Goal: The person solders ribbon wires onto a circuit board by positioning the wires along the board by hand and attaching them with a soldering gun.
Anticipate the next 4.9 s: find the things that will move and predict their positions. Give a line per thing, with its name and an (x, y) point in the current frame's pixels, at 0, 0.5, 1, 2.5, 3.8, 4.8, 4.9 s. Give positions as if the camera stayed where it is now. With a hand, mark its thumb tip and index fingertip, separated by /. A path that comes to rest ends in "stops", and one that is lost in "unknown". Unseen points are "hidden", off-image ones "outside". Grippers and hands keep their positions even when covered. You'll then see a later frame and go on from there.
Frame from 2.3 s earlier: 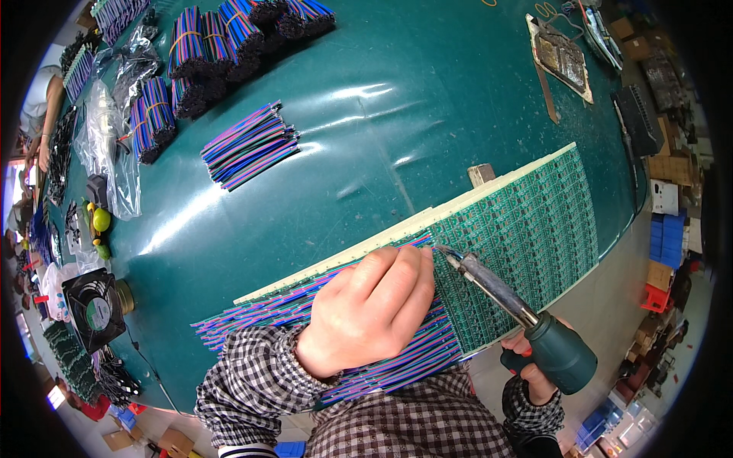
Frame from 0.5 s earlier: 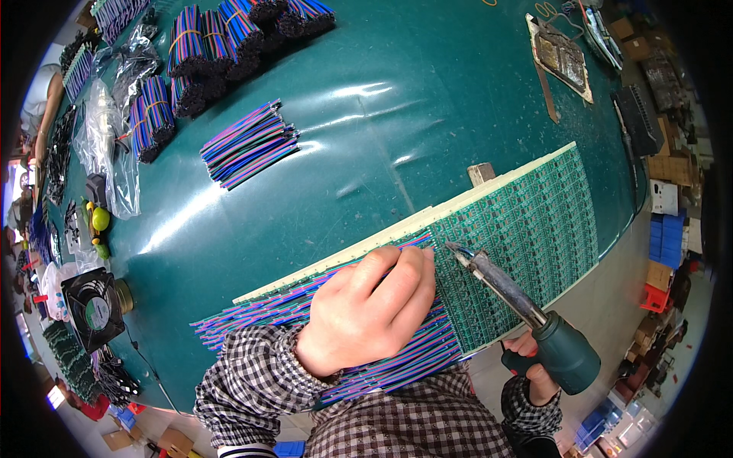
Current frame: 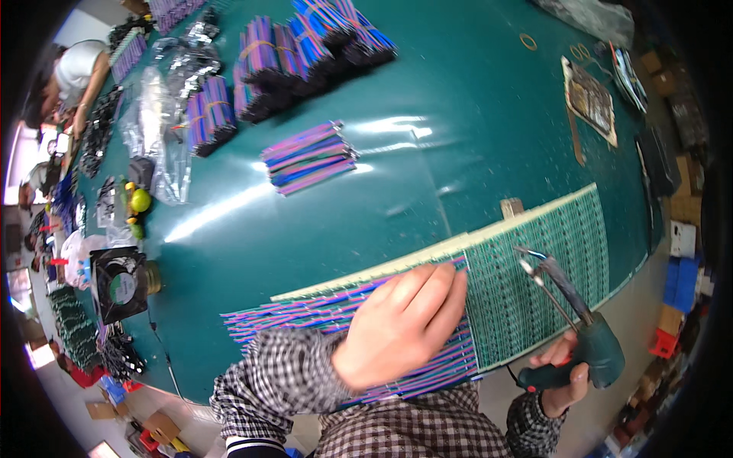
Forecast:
green soldering gun: (594, 339) (611, 322) (606, 326) (598, 346) (567, 366) (562, 368) (562, 368)
multicolored ribbon wire: hidden (349, 193) (354, 199) (335, 211) stops
left hand: (436, 308)/(461, 279) (345, 201)/(337, 194) (344, 200)/(336, 197) (444, 307)/(462, 277) stops
right hand: (582, 374)/(566, 328) (607, 345)/(583, 313) (602, 352)/(578, 318) (585, 375)/(568, 334) (532, 394)/(547, 352) (523, 397)/(539, 356) (521, 397)/(539, 355)

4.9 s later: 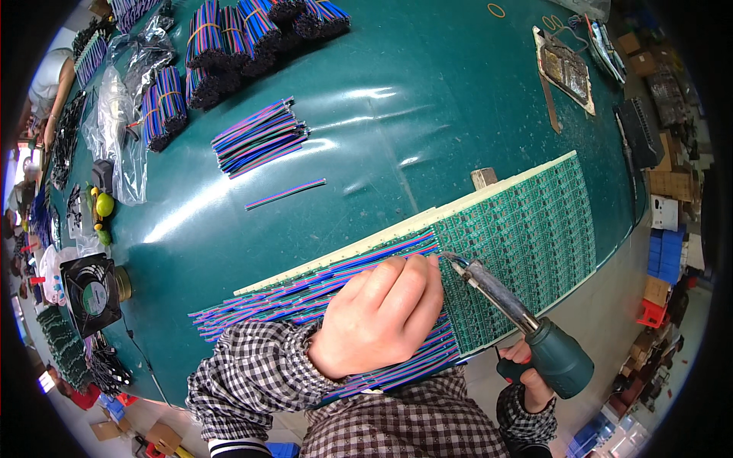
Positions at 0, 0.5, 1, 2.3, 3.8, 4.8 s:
right hand: (509, 380)/(525, 333) (519, 381)/(530, 333) (520, 381)/(525, 336) (518, 383)/(535, 334) (519, 383)/(527, 339) (524, 380)/(519, 349)

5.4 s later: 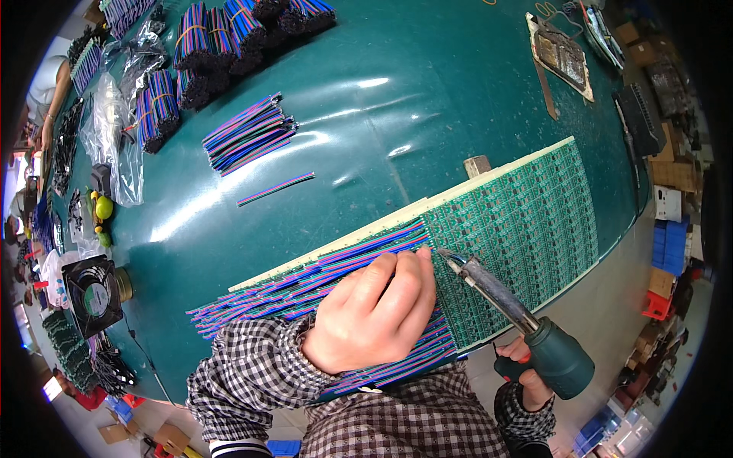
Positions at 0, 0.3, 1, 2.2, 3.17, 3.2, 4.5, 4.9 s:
green soldering gun: (550, 346) (549, 345) (557, 345) (592, 320) (562, 350) stops
multicolored ribbon wire: (276, 189) (276, 189) (276, 189) (354, 241) (424, 260) stops
left hand: (401, 280)/(422, 252) (402, 279)/(422, 253) (404, 281)/(422, 254) (335, 243)/(339, 234) (410, 299)/(428, 265) stops
right hand: (502, 384)/(514, 341) (505, 382)/(513, 341) (526, 380)/(518, 343) (577, 353)/(558, 306) (533, 385)/(534, 337) (528, 385)/(534, 336) (523, 382)/(533, 327) (519, 385)/(526, 332)

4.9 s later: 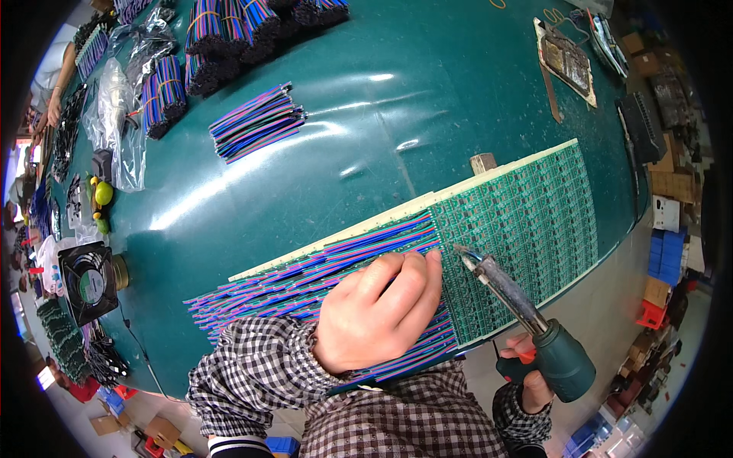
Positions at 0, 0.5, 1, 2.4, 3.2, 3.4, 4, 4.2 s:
right hand: (518, 383)/(525, 331) (512, 385)/(523, 338) (513, 382)/(508, 349) (507, 384)/(509, 350) (519, 383)/(523, 336) stops

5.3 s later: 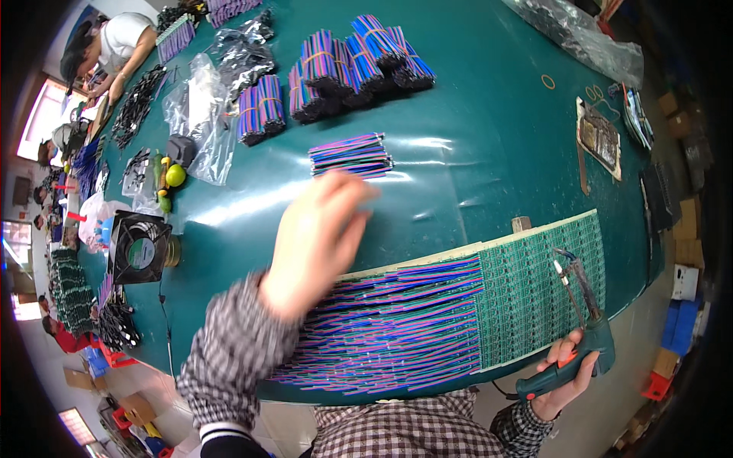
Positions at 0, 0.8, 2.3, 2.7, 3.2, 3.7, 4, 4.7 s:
green soldering gun: (596, 339) (602, 347) (552, 387) stops
multicolored ribbon wire: hidden (354, 213) (466, 293) stops
left hand: (359, 218)/(371, 198) (352, 232)/(353, 220) (450, 322)/(470, 297) stops
right hand: (599, 353)/(573, 331) (601, 369)/(575, 341) (513, 410)/(518, 386) (511, 413)/(520, 385) (515, 415)/(530, 380) (511, 415)/(524, 383) (510, 414)/(518, 388) (518, 415)/(527, 381)

